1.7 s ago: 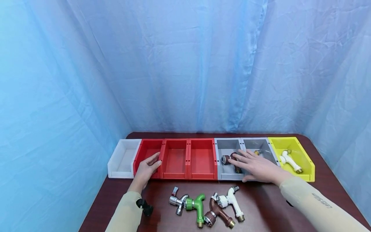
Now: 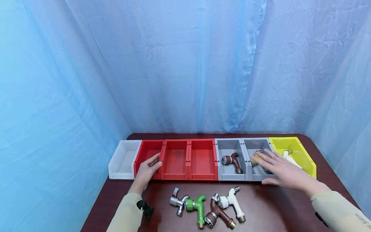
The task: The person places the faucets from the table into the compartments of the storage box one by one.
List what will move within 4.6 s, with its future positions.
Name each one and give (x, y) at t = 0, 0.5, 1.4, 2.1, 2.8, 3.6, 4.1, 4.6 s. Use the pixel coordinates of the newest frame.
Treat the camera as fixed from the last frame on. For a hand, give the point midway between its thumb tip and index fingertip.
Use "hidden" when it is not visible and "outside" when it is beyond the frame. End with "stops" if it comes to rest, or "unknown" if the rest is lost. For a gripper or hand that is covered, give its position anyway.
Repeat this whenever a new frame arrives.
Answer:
left hand: (162, 158) (162, 159) (161, 159) (161, 159) (163, 159) (199, 172) (221, 186) (241, 203)
right hand: (258, 169) (286, 156) (303, 153) (282, 158) stops

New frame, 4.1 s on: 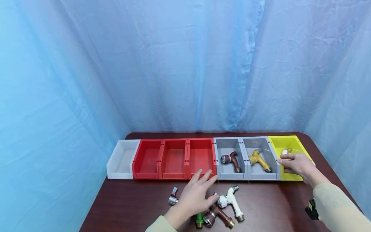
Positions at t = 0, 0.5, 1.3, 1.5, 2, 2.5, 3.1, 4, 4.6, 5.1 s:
white faucet: (231, 200) (231, 200) (231, 200) (231, 200) (233, 201) (233, 200) (229, 195) (214, 177) (208, 166) (204, 159)
left hand: (220, 185) (240, 202) (244, 216) (244, 215) (243, 214) (243, 215) (238, 206) (223, 187) (216, 176) (212, 169)

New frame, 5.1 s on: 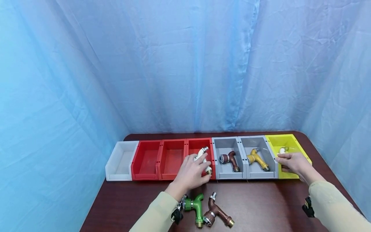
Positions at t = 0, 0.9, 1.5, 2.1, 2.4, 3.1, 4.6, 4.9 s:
brown faucet with brass thread: (216, 210) (216, 210) (216, 210) (216, 210) (216, 210) (216, 210) (216, 210) (223, 215)
left hand: (211, 168) (210, 163) (210, 163) (210, 163) (210, 163) (211, 170) (227, 207) (233, 214)

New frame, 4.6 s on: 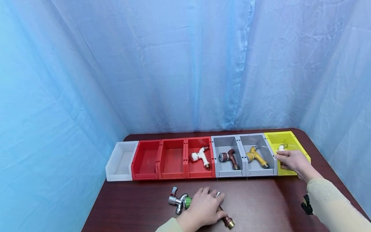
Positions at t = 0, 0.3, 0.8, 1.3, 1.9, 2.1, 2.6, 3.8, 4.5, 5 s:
brown faucet with brass thread: (220, 212) (222, 212) (223, 211) (219, 200) (219, 200) (219, 200) (220, 200) (209, 177) (195, 166) (185, 160)
left hand: (227, 205) (233, 212) (234, 211) (229, 204) (228, 203) (228, 203) (229, 202) (215, 182) (202, 171) (191, 164)

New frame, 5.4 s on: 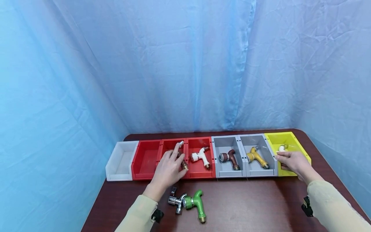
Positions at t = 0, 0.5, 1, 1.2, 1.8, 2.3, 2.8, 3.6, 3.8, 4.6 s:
left hand: (187, 161) (181, 158) (180, 158) (180, 158) (182, 159) (182, 161) (182, 163) (183, 168) (184, 173) (194, 187)

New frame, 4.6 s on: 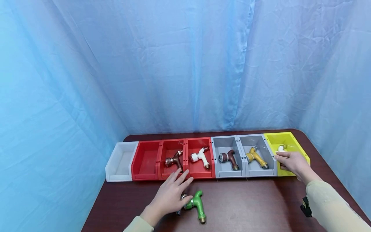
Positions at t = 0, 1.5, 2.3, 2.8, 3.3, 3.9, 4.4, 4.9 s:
green faucet: (197, 203) (197, 203) (197, 203) (199, 204) (199, 204) (199, 204) (198, 198) (191, 189)
left hand: (194, 187) (205, 207) (208, 213) (208, 217) (208, 216) (208, 216) (205, 209) (199, 201)

